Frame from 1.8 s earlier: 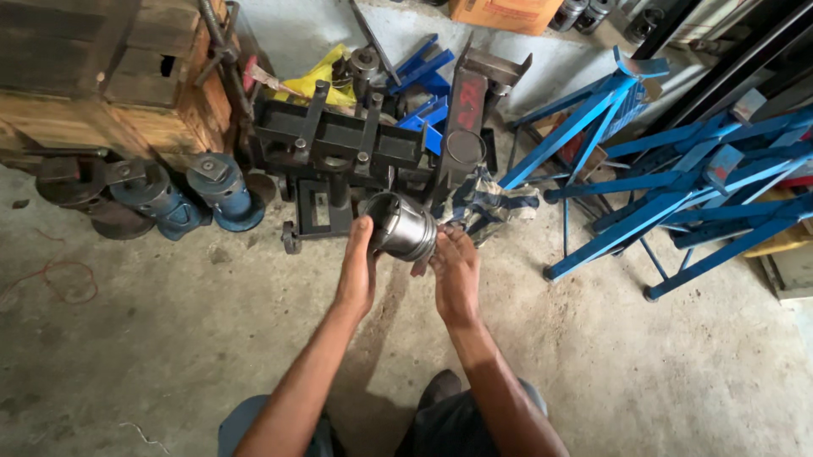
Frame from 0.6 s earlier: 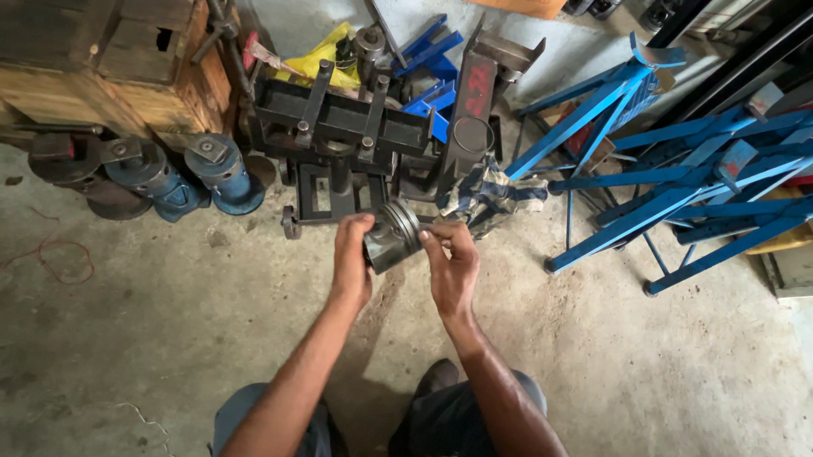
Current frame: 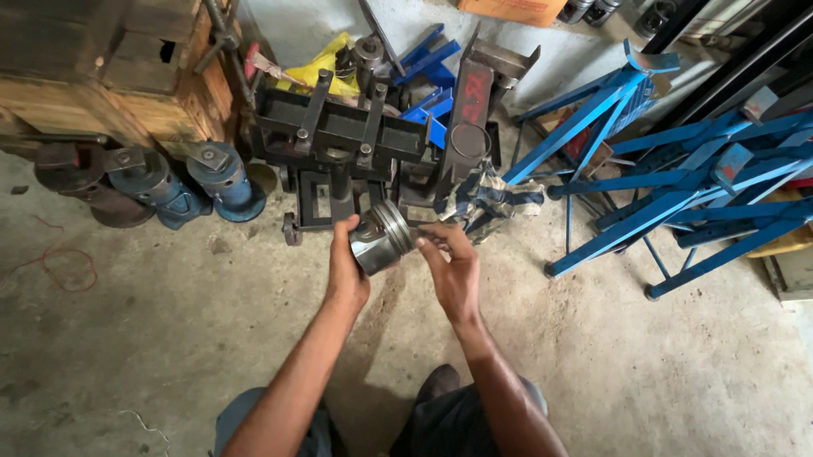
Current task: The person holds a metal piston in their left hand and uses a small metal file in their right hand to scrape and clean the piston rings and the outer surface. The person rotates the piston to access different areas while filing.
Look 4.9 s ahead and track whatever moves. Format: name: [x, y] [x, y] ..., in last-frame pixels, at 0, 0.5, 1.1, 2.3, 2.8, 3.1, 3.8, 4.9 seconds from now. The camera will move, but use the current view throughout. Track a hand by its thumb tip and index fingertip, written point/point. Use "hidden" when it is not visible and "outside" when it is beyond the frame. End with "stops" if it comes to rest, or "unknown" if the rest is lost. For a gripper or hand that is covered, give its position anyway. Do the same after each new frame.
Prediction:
left hand: [351, 219]/[368, 217] [360, 224]/[376, 223] [361, 224]/[383, 224] [355, 221]/[380, 223] [360, 223]/[382, 222] [350, 220]/[379, 224] [348, 223]/[373, 224] [342, 227]/[369, 224]

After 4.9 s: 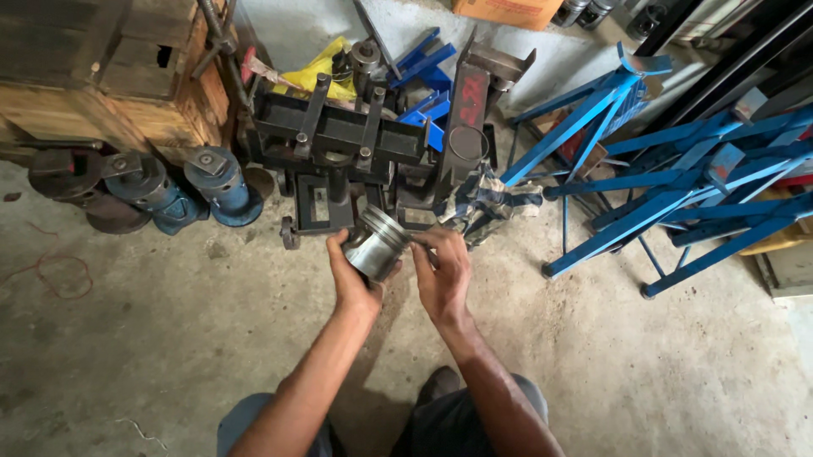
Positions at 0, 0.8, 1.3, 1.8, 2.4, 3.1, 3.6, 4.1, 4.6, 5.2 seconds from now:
grooved metal piston: [376, 244] [381, 244] [387, 243] [389, 238] [394, 242] [396, 247] [402, 249] [399, 248] [381, 240] [381, 242]
small flat brownish file: [426, 250] [426, 248] [431, 242] [433, 233] [435, 233] [437, 240] [441, 239] [437, 235] [424, 233] [422, 241]
left hand: [341, 233]/[367, 229] [348, 236]/[363, 228] [371, 230]/[365, 226] [387, 235]/[366, 221] [393, 242]/[371, 222] [395, 251]/[375, 227] [402, 253]/[381, 229] [397, 245]/[380, 226] [367, 230]/[357, 219] [365, 233]/[359, 222]
right hand: [416, 245]/[419, 237] [418, 247]/[420, 237] [425, 241]/[432, 237] [434, 235]/[439, 230] [436, 236]/[439, 231] [431, 239]/[436, 237] [434, 241]/[437, 236] [432, 239]/[434, 234] [427, 239]/[428, 234] [424, 244]/[418, 238]

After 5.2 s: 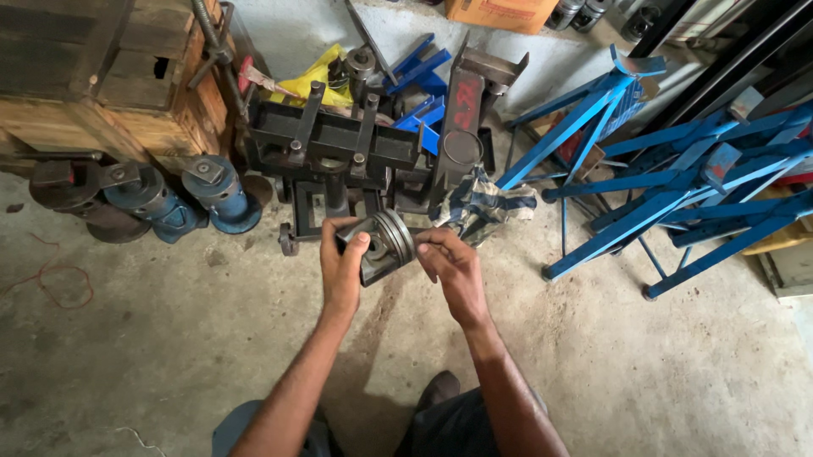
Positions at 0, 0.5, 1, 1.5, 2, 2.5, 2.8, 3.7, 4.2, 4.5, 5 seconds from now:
grooved metal piston: [380, 245] [379, 245] [379, 246] [381, 254] [385, 255] [390, 259] [372, 251] [377, 254] [375, 256] [379, 254] [382, 254]
small flat brownish file: [420, 244] [426, 269] [419, 269] [418, 272] [422, 272] [427, 271] [411, 271] [413, 250] stops
left hand: [363, 236]/[357, 226] [362, 236]/[356, 224] [367, 236]/[357, 223] [354, 234]/[360, 232] [375, 246]/[366, 237] [378, 244]/[372, 235] [342, 236]/[349, 233] [347, 237]/[376, 235] [344, 236]/[372, 236] [353, 238]/[374, 235] [353, 240]/[358, 235]
right hand: [422, 247]/[416, 241] [423, 250]/[417, 244] [418, 248]/[414, 246] [413, 246]/[410, 242] [422, 246]/[418, 245] [422, 244]/[420, 241] [406, 255]/[409, 248] [410, 253]/[417, 243] [408, 256]/[414, 247] [414, 253]/[418, 245] [410, 248]/[415, 240]

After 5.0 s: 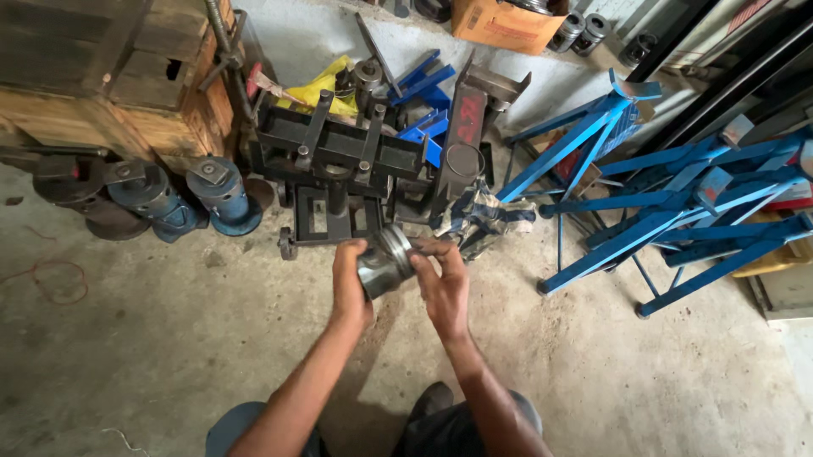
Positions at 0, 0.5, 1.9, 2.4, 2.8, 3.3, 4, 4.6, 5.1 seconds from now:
grooved metal piston: [386, 261] [394, 257] [396, 253] [394, 254] [385, 246] [391, 252] [409, 263] [419, 271] [391, 253]
small flat brownish file: [422, 263] [429, 277] [427, 281] [424, 280] [418, 277] [419, 282] [436, 269] [449, 265] [432, 247]
left hand: [359, 247]/[363, 242] [388, 255]/[374, 241] [385, 237]/[354, 218] [408, 255]/[370, 232] [389, 243]/[361, 228] [397, 249]/[367, 229] [422, 275]/[390, 239] [430, 287]/[403, 247] [399, 258]/[371, 228]
right hand: [416, 256]/[420, 249] [430, 250]/[432, 253] [420, 257]/[425, 255] [421, 253]/[426, 248] [416, 258]/[424, 252] [418, 257]/[426, 257] [437, 243]/[438, 247] [451, 234]/[454, 237] [438, 252]/[436, 243]

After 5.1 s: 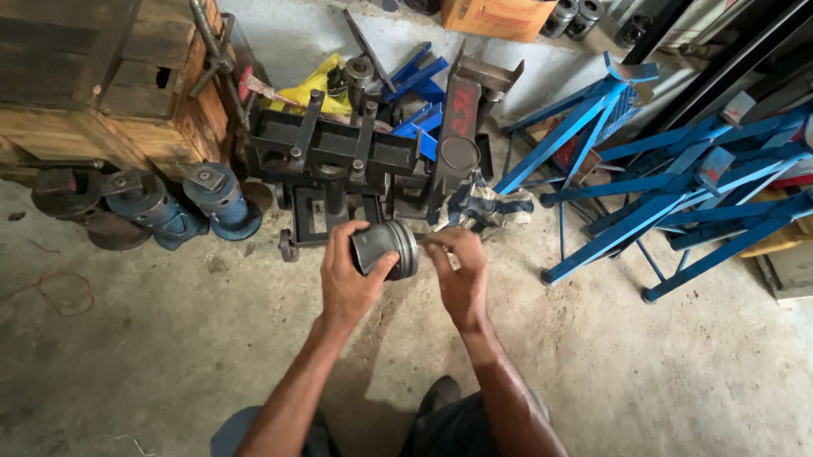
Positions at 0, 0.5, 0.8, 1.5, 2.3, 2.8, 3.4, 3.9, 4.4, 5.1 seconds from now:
grooved metal piston: [385, 250] [387, 256] [389, 259] [391, 262] [391, 266] [401, 272] [384, 262] stops
small flat brownish file: [426, 242] [423, 247] [423, 247] [416, 248] [420, 255] [442, 241] [416, 254] [407, 261] [412, 247] [410, 247]
left hand: [393, 255]/[364, 225] [392, 253]/[368, 227] [395, 253]/[376, 230] [394, 248]/[377, 233] [393, 245]/[381, 234] [401, 260]/[397, 235] [386, 248]/[376, 230] [378, 241]/[368, 234] stops
right hand: [431, 247]/[429, 238] [426, 255]/[420, 243] [428, 251]/[421, 243] [427, 253]/[416, 248] [428, 262]/[417, 260] [450, 241]/[448, 234] [426, 257]/[415, 257] [416, 269]/[405, 267] [418, 253]/[412, 250] [419, 253]/[410, 247]

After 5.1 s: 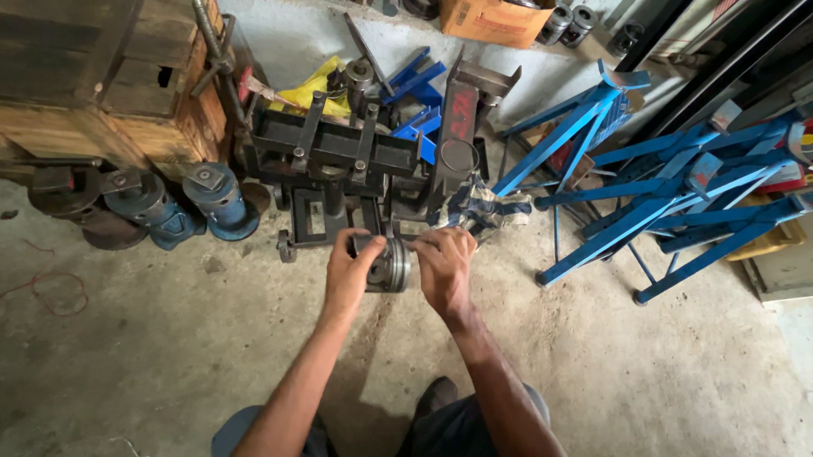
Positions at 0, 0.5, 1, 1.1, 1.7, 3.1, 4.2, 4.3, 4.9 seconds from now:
grooved metal piston: [382, 264] [389, 264] [382, 259] [384, 262] [391, 258] [392, 243] [382, 259] stops
small flat brownish file: [410, 244] [414, 241] [411, 243] [414, 241] [420, 238] [427, 251] [436, 245] [436, 256] [424, 241]
left hand: [380, 237]/[371, 231] [388, 241]/[373, 232] [380, 238]/[364, 230] [384, 241]/[368, 231] [398, 249]/[370, 228] [396, 242]/[357, 204] [347, 232]/[369, 230] [349, 233]/[370, 231] [359, 234]/[366, 230]
right hand: [419, 250]/[410, 244] [420, 250]/[413, 240] [419, 256]/[410, 245] [422, 249]/[412, 240] [427, 247]/[420, 240] [435, 243]/[428, 238] [447, 240]/[441, 233] [444, 239]/[438, 233] [428, 247]/[428, 238]

